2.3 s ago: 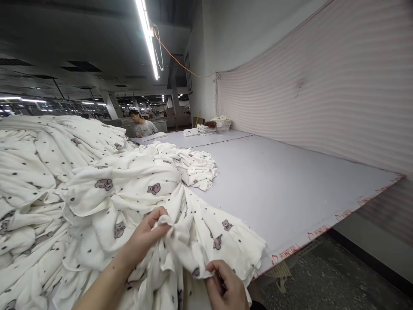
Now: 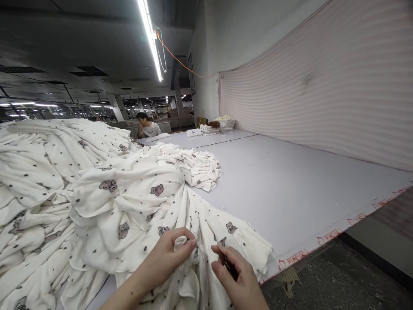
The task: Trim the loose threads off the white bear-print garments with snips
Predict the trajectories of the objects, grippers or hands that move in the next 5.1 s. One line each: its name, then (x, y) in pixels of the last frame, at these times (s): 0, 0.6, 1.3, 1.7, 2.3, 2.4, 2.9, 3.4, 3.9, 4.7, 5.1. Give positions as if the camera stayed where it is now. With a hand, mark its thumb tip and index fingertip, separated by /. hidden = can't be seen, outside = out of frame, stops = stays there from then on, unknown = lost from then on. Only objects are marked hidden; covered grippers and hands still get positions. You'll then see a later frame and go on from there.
black thread snips: (227, 263) (234, 291) (267, 283) (261, 267) (250, 240) (247, 241) (240, 262) (243, 264) (246, 268) (247, 274) (245, 270)
white bear-print garment: (190, 267) (127, 263) (218, 255) (216, 264) (221, 248) (218, 248) (217, 258) (218, 263) (220, 265) (221, 271) (219, 264)
left hand: (197, 240)/(195, 249) (120, 194)/(117, 197) (211, 243)/(212, 248) (204, 274)/(205, 266) (211, 252)/(218, 256) (211, 248)/(216, 256) (212, 253)/(220, 256) (212, 255)/(222, 257) (209, 259)/(224, 257) (210, 263)/(227, 260) (216, 250)/(219, 257)
right hand: (215, 260)/(211, 249) (232, 291)/(228, 277) (242, 270)/(243, 256) (249, 262)/(246, 263) (246, 241)/(247, 244) (241, 240)/(241, 243) (231, 258)/(227, 265) (235, 264)/(232, 267) (237, 269)/(234, 271) (238, 276)/(233, 274) (231, 262)/(228, 252)

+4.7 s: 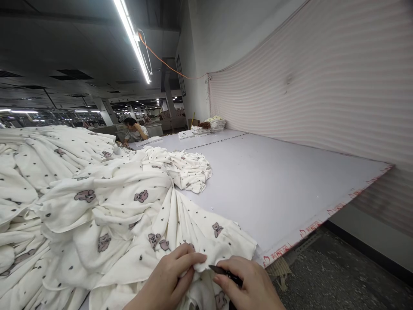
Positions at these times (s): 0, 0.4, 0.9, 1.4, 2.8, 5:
black thread snips: (226, 274) (223, 271) (215, 250) (208, 254) (262, 260) (248, 259)
white bear-print garment: (200, 274) (198, 267) (192, 259) (188, 254) (206, 261) (226, 262)
left hand: (189, 266)/(206, 262) (195, 253)/(199, 260) (197, 250)/(198, 249) (193, 245)/(192, 249) unknown
right hand: (217, 277)/(213, 276) (209, 264)/(208, 254) (206, 239)/(204, 252) (199, 253)/(196, 253) (252, 251)/(252, 246) (236, 250)/(235, 245)

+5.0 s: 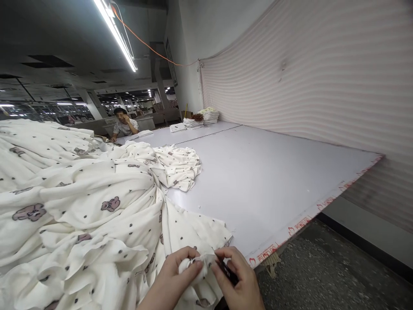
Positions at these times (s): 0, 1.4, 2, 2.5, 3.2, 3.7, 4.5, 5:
black thread snips: (226, 270) (231, 251) (225, 241) (215, 249) (219, 256) (212, 247) (218, 251) (217, 232)
white bear-print garment: (201, 276) (107, 243) (204, 243) (198, 256) (200, 259) (200, 259) (200, 254) (196, 242)
left hand: (201, 259)/(200, 265) (98, 211)/(111, 213) (197, 240)/(202, 244) (195, 240)/(197, 245) (195, 241)/(197, 248) (196, 243)/(199, 246) (199, 240)/(203, 245) (197, 229)/(196, 237)
right hand: (214, 261)/(214, 253) (226, 253)/(225, 241) (216, 241)/(216, 242) (210, 247)/(204, 243) (213, 253)/(207, 246) (206, 244)/(204, 243) (213, 251)/(207, 244) (209, 228)/(209, 231)

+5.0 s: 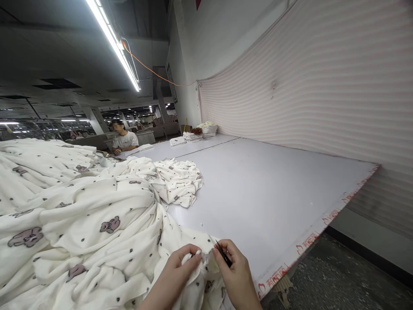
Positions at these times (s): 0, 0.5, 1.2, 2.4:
black thread snips: (223, 254) (215, 257) (216, 261) (217, 261)
white bear-print garment: (201, 267) (196, 274) (196, 274) (197, 270)
left hand: (202, 252)/(200, 261) (205, 260)/(203, 268) (200, 254)/(199, 257) (200, 249)/(200, 254)
right hand: (214, 250)/(214, 253) (210, 251)/(208, 258) (206, 256)/(201, 254) (209, 257)/(204, 252)

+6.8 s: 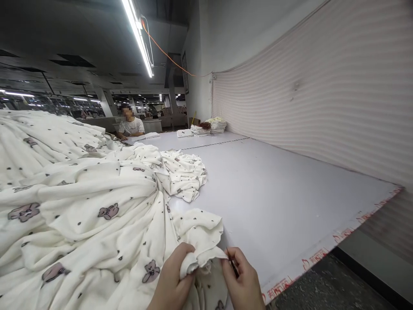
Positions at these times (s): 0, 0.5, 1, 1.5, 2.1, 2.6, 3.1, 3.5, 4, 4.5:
black thread snips: (233, 266) (219, 270) (223, 257) (224, 246) (213, 252) (218, 253) (221, 255) (222, 252) (229, 241) (236, 210)
white bear-print garment: (203, 263) (195, 266) (196, 263) (201, 258) (193, 252) (196, 252) (199, 255) (203, 252) (211, 244) (195, 225)
left hand: (193, 264)/(197, 261) (194, 260)/(193, 263) (193, 261)/(198, 253) (203, 251)/(206, 249) (202, 242)/(201, 247) (204, 243)/(203, 246) (207, 246)/(208, 248) (210, 244)/(211, 246) (215, 232)/(212, 230) (178, 198)/(173, 196)
right hand: (224, 256)/(224, 261) (212, 270)/(207, 260) (208, 252)/(210, 261) (218, 237)/(216, 244) (206, 250)/(205, 242) (209, 248)/(206, 243) (212, 251)/(209, 245) (214, 250)/(210, 243) (220, 238)/(220, 242) (229, 206)/(227, 210)

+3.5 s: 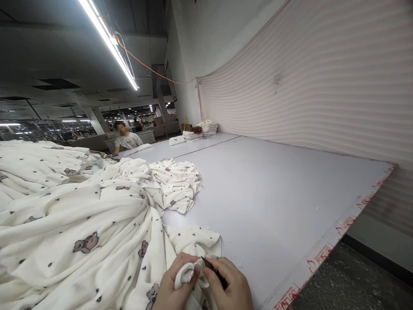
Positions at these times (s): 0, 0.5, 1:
black thread snips: (216, 272) (224, 255) (229, 218)
white bear-print garment: (192, 277) (203, 263) (185, 244)
left hand: (199, 266)/(203, 267) (205, 250)/(204, 246) (164, 216)/(161, 212)
right hand: (206, 271)/(202, 263) (214, 254)/(215, 259) (221, 215)/(221, 219)

